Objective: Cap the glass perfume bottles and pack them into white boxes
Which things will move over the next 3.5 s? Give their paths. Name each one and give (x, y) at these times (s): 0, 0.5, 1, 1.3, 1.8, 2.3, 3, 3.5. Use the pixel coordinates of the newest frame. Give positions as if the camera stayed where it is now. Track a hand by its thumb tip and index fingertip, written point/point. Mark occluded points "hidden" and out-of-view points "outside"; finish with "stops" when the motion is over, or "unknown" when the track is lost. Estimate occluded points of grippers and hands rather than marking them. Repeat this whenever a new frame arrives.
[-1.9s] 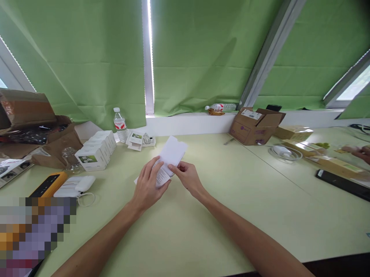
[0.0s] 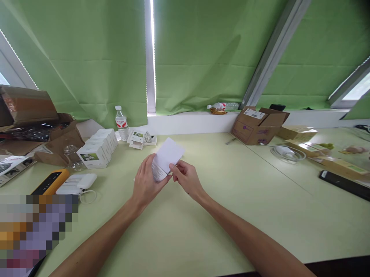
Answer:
left hand: (168, 175)/(155, 155) (168, 175)/(156, 155) (168, 175)/(156, 155) (168, 175)/(155, 155) (168, 175)/(155, 155) (168, 175)/(156, 155) (171, 177)/(156, 155) (170, 183)/(165, 162)
right hand: (173, 165)/(173, 171) (173, 165)/(171, 165) (175, 164)/(173, 166) (173, 165)/(174, 171) (171, 169)/(175, 174) (171, 169)/(170, 170) (169, 172)/(177, 182) (168, 176)/(174, 186)

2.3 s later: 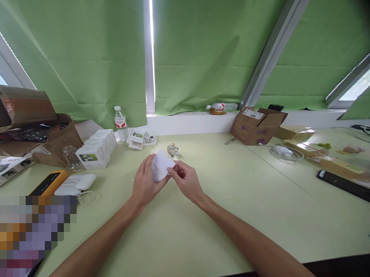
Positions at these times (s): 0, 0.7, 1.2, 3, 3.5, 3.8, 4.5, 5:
white perfume box: (157, 171) (158, 171) (161, 176) (158, 181) (161, 178) (161, 177) (161, 173) (162, 167)
left hand: (168, 175)/(155, 155) (170, 177)/(156, 155) (170, 184)/(164, 162) (119, 199)/(115, 188) (165, 188)/(159, 170) (163, 187)/(159, 169) (167, 185)/(158, 164) (159, 177)/(158, 165)
right hand: (170, 169)/(169, 170) (168, 172)/(176, 183) (167, 177)/(173, 187) (171, 178)/(175, 187) (170, 175)/(175, 184) (169, 173)/(171, 181) (169, 169)/(172, 178) (168, 176)/(167, 175)

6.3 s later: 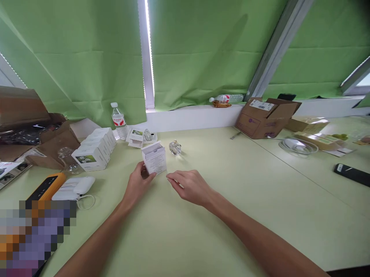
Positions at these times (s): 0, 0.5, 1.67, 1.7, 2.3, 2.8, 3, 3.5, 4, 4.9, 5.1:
white perfume box: (154, 159) (156, 159) (167, 170) (167, 170) (152, 165) (146, 168) (147, 167) (144, 164) (138, 163) (134, 165) (134, 165)
round glass perfume bottle: (175, 148) (175, 148) (175, 148) (175, 148) (175, 148) (175, 148) (175, 148) (175, 148) (175, 148) (166, 163) (166, 166)
left hand: (156, 173)/(151, 164) (155, 170)/(152, 162) (160, 178)/(162, 169) (160, 178)/(162, 169) (150, 166)/(148, 162) (139, 164)/(130, 158) (147, 169)/(140, 160) (153, 176)/(154, 168) (149, 174)/(149, 168) (160, 178)/(162, 167) (161, 176)/(154, 160)
right hand: (173, 180)/(169, 181) (175, 177)/(173, 180) (177, 178)/(167, 175) (176, 178)/(167, 175) (175, 176)/(170, 171) (183, 166)/(180, 159) (183, 162)/(183, 155) (176, 154)/(180, 148) (176, 153)/(180, 153) (174, 167)/(173, 162) (173, 171)/(170, 166)

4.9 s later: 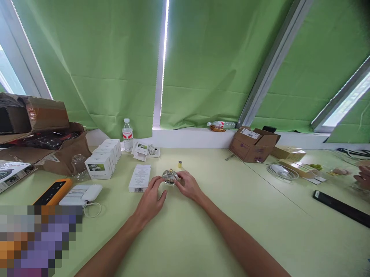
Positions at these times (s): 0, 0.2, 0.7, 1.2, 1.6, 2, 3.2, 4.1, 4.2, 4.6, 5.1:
round glass perfume bottle: (169, 177) (169, 180) (166, 185) stops
gold outer cap: (180, 164) (180, 164) (180, 164) (180, 165) (179, 164) (180, 170) (187, 180) (188, 180) (188, 181) (186, 184) (183, 188)
left hand: (165, 191)/(166, 180) (165, 189)/(159, 174) (165, 188)/(165, 180) (166, 190)/(166, 182) (166, 190)/(166, 182) (160, 187)/(161, 181) (99, 247)/(84, 227) (156, 203)/(152, 193) (166, 189)/(161, 181) (173, 192)/(164, 177) (170, 192)/(166, 181)
right hand: (176, 181)/(175, 177) (175, 185)/(173, 180) (182, 172)/(177, 174) (178, 172)/(179, 162) (179, 167)/(178, 162) (180, 173)/(178, 169) (187, 183)/(184, 178) (187, 183)/(183, 179) (187, 184)/(182, 179) (187, 189)/(182, 185) (186, 192)/(181, 188)

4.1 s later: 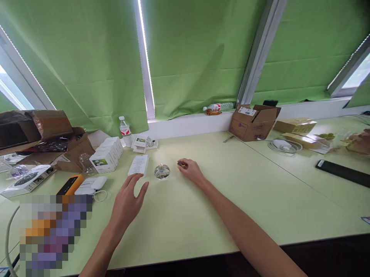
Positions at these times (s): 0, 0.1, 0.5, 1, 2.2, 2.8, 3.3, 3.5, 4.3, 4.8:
gold outer cap: (182, 164) (182, 165) (180, 168) (177, 171) (184, 165) (187, 164) stops
small gold inner cap: hidden hidden hidden hidden (176, 172) (176, 172) (175, 173) (173, 169) (167, 167) (169, 166)
left hand: (147, 184)/(144, 177) (154, 172)/(151, 166) (165, 175)/(157, 164) (163, 175)/(160, 167) (160, 174)/(160, 168) (161, 175)/(161, 168) (163, 175)/(162, 169) (163, 175)/(163, 170) (165, 177)/(165, 172) (167, 178)/(168, 173)
right hand: (181, 167)/(178, 163) (181, 168)/(177, 164) (181, 172)/(177, 169) (180, 174)/(175, 172) (181, 165)/(180, 167) (177, 174)/(176, 176) (176, 172)/(176, 174) (174, 170)/(173, 171) (170, 170)/(167, 168) (171, 167)/(169, 166)

